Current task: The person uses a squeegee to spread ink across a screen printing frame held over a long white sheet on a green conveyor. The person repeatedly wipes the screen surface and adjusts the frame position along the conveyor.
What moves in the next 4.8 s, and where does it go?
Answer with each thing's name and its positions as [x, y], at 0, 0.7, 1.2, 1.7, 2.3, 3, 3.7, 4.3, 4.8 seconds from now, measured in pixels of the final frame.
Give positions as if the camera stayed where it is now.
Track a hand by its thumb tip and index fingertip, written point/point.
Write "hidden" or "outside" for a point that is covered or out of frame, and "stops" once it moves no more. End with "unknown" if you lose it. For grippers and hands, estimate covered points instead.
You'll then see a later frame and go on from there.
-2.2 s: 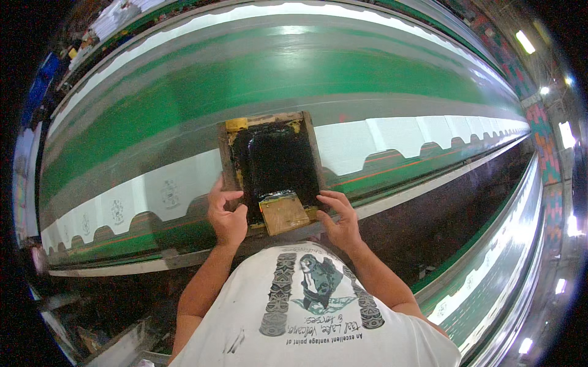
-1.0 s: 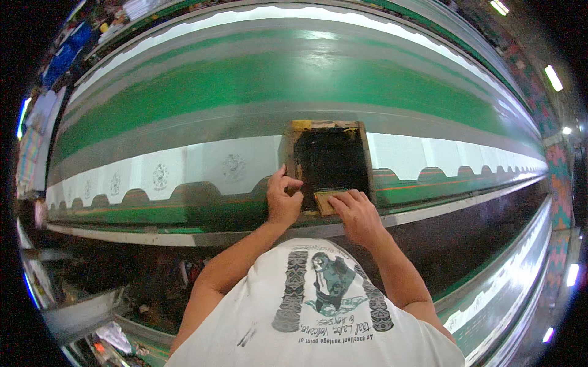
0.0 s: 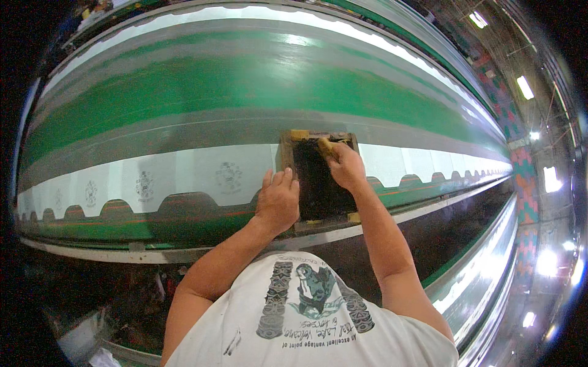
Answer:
wooden screen printing frame: [319, 180] [321, 179] [318, 174] [323, 175] [331, 174] [388, 174] [384, 168] [383, 173] [386, 169]
wooden squeegee: [327, 148] [325, 164] [331, 210] [331, 211] [336, 212] [393, 203] [396, 194] [388, 154] [393, 196]
left hand: [293, 197]/[294, 182] [286, 192]/[284, 180] [283, 191]/[280, 180] [291, 198]/[287, 176] [291, 199]/[293, 188] [361, 195]/[362, 189] [362, 191]/[361, 187] [359, 185]/[358, 175] [362, 185]/[361, 176]
right hand: [330, 158]/[328, 144] [330, 169]/[316, 164] [336, 218]/[325, 209] [332, 230]/[327, 213] [363, 215]/[364, 202] [409, 205]/[412, 196] [403, 200]/[394, 195] [391, 162]/[381, 155] [396, 206]/[387, 195]

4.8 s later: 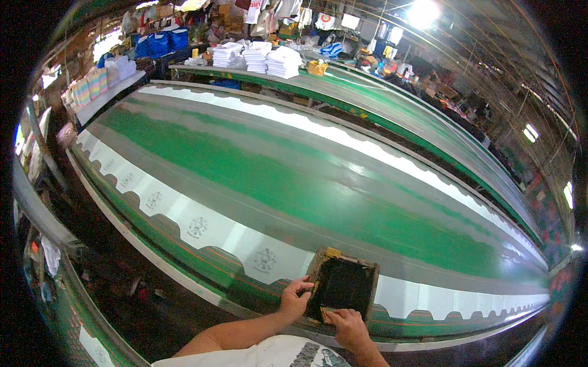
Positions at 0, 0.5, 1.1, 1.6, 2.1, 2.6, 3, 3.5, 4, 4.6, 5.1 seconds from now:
wooden screen printing frame: [344, 288] [343, 294] [359, 296] [398, 304] [398, 302] [395, 304] [395, 305] [398, 306] [403, 304] [439, 309] [437, 308]
wooden squeegee: [335, 316] [332, 323] [351, 325] [391, 331] [397, 328] [403, 312] [406, 284] [396, 324] [398, 331] [434, 331] [439, 329]
left hand: [310, 294]/[312, 285] [309, 303]/[315, 290] [324, 306]/[328, 300] [366, 316]/[369, 313] [369, 314]/[370, 311] [367, 317]/[368, 313] [367, 317]/[369, 317] [370, 318]/[374, 313] [376, 319]/[380, 313] [415, 322]/[418, 318] [414, 321]/[417, 319]
right hand: [337, 328]/[327, 312] [329, 339]/[329, 324] [370, 336]/[376, 327] [403, 341]/[408, 332] [399, 338]/[396, 327] [410, 315]/[400, 311] [409, 289]/[401, 281] [401, 333]/[393, 321] [417, 333]/[422, 325] [444, 340]/[449, 331] [440, 338]/[440, 330]

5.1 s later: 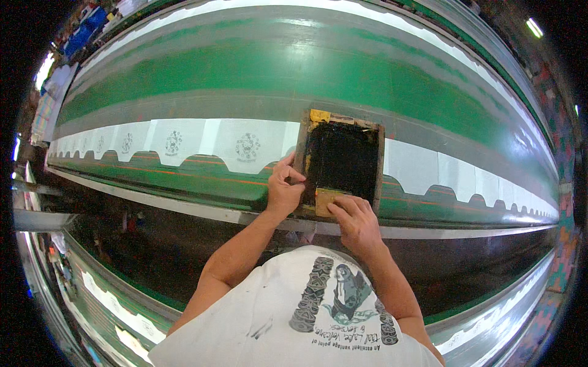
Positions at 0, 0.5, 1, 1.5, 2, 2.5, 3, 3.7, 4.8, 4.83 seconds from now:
wooden screen printing frame: [341, 165] [339, 167] [336, 169] [337, 170] [346, 166] [411, 180] [412, 176] [414, 179] [427, 184] [432, 184]
wooden squeegee: [334, 203] [341, 180] [342, 140] [331, 200] [340, 208] [405, 213] [411, 211] [420, 151] [423, 219] [428, 219]
left hand: [300, 184]/[299, 180] [301, 184]/[300, 180] [297, 176]/[298, 173] [301, 178]/[301, 166] [305, 183]/[308, 173] [375, 191]/[379, 184] [381, 189]/[384, 182] [384, 184]/[385, 180] [395, 198]/[401, 190] [401, 198]/[407, 190]
right hand: [343, 221]/[332, 204] [357, 185]/[343, 174] [354, 148]/[339, 137] [344, 215]/[331, 198] [370, 213]/[378, 198] [425, 221]/[432, 209] [412, 220]/[407, 208] [428, 161]/[415, 146] [440, 224]/[446, 212] [444, 224]/[450, 212]

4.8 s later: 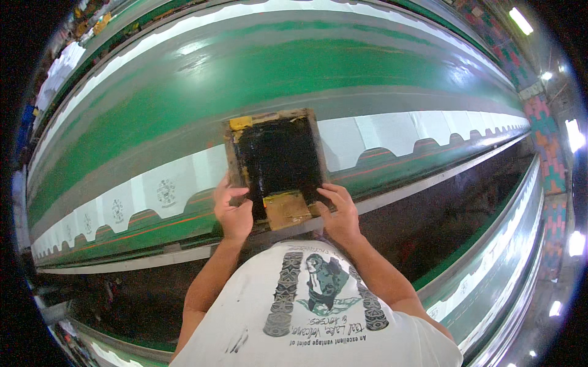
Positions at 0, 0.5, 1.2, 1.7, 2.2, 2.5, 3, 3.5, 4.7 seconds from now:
wooden screen printing frame: [277, 168] [340, 150] [335, 151] [337, 153] [338, 154] [336, 153] [386, 141] [395, 137] [396, 141]
wooden squeegee: [287, 209] [346, 186] [344, 153] [334, 129] [346, 181] [348, 187] [393, 173] [409, 168] [402, 139]
left hand: [245, 198]/[244, 189] [307, 178]/[308, 170] [302, 169]/[297, 159] [304, 166]/[293, 149] [307, 169]/[295, 151] [306, 178]/[302, 159] [359, 164]/[362, 153] [374, 160]/[375, 150] [374, 159]/[373, 150]
right hand: [317, 205]/[319, 189] [367, 196]/[365, 182] [358, 155]/[340, 151] [348, 133]/[330, 127] [359, 191]/[343, 179] [362, 196]/[358, 180] [412, 176]/[414, 161] [416, 181]/[414, 167] [411, 145]/[398, 138]

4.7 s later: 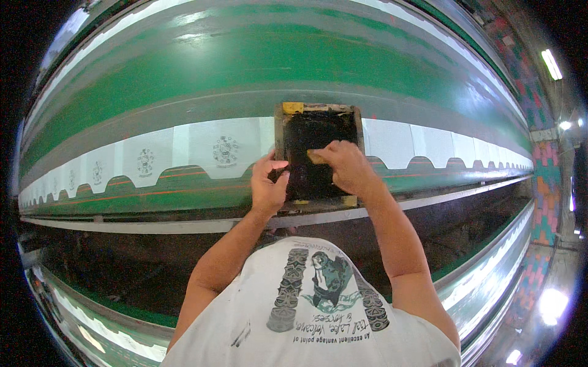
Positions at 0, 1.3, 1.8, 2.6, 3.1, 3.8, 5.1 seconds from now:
wooden screen printing frame: [319, 157] [390, 154] [392, 152] [390, 153] [392, 153] [396, 153] [434, 154]
wooden squeegee: [322, 156] [393, 188] [399, 186] [394, 126] [396, 166] [397, 188] [442, 174]
left hand: [284, 174]/[283, 163] [357, 173]/[363, 164] [362, 171]/[365, 165] [361, 162]/[362, 155] [362, 165]/[363, 155] [367, 172]/[371, 161] [414, 171]/[418, 164]
right hand: [334, 165]/[316, 154] [411, 195]/[414, 183] [402, 197]/[396, 185] [400, 133]/[389, 121] [403, 174]/[391, 165] [416, 190]/[421, 176] [449, 176]/[442, 170]

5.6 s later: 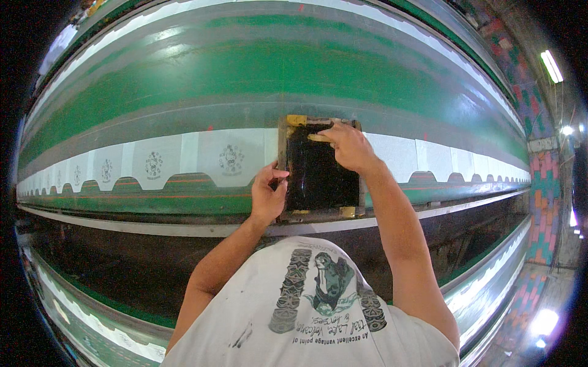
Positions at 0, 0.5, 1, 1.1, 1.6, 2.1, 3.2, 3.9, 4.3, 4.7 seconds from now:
wooden screen printing frame: [321, 168] [321, 168] [321, 168] [326, 166] [392, 167] [397, 166] [398, 166] [402, 169] [430, 167] [442, 169]
wooden squeegee: [324, 138] [320, 198] [323, 206] [328, 206] [392, 201] [402, 200] [401, 188] [403, 201] [431, 198] [441, 196]
left hand: [283, 182]/[284, 174] [285, 182]/[285, 172] [285, 189]/[288, 177] [291, 189]/[295, 178] [361, 186]/[367, 178] [369, 186]/[373, 178] [370, 181]/[373, 169] [376, 186]/[382, 176] [409, 184]/[415, 177] [419, 184]/[425, 177]
right hand: [335, 144]/[322, 134] [335, 206]/[318, 192] [346, 213]/[350, 197] [358, 211]/[362, 196] [411, 209]/[414, 197] [405, 211]/[402, 198] [412, 196]/[400, 184] [423, 203]/[425, 192] [444, 202]/[446, 192] [449, 206]/[452, 196]

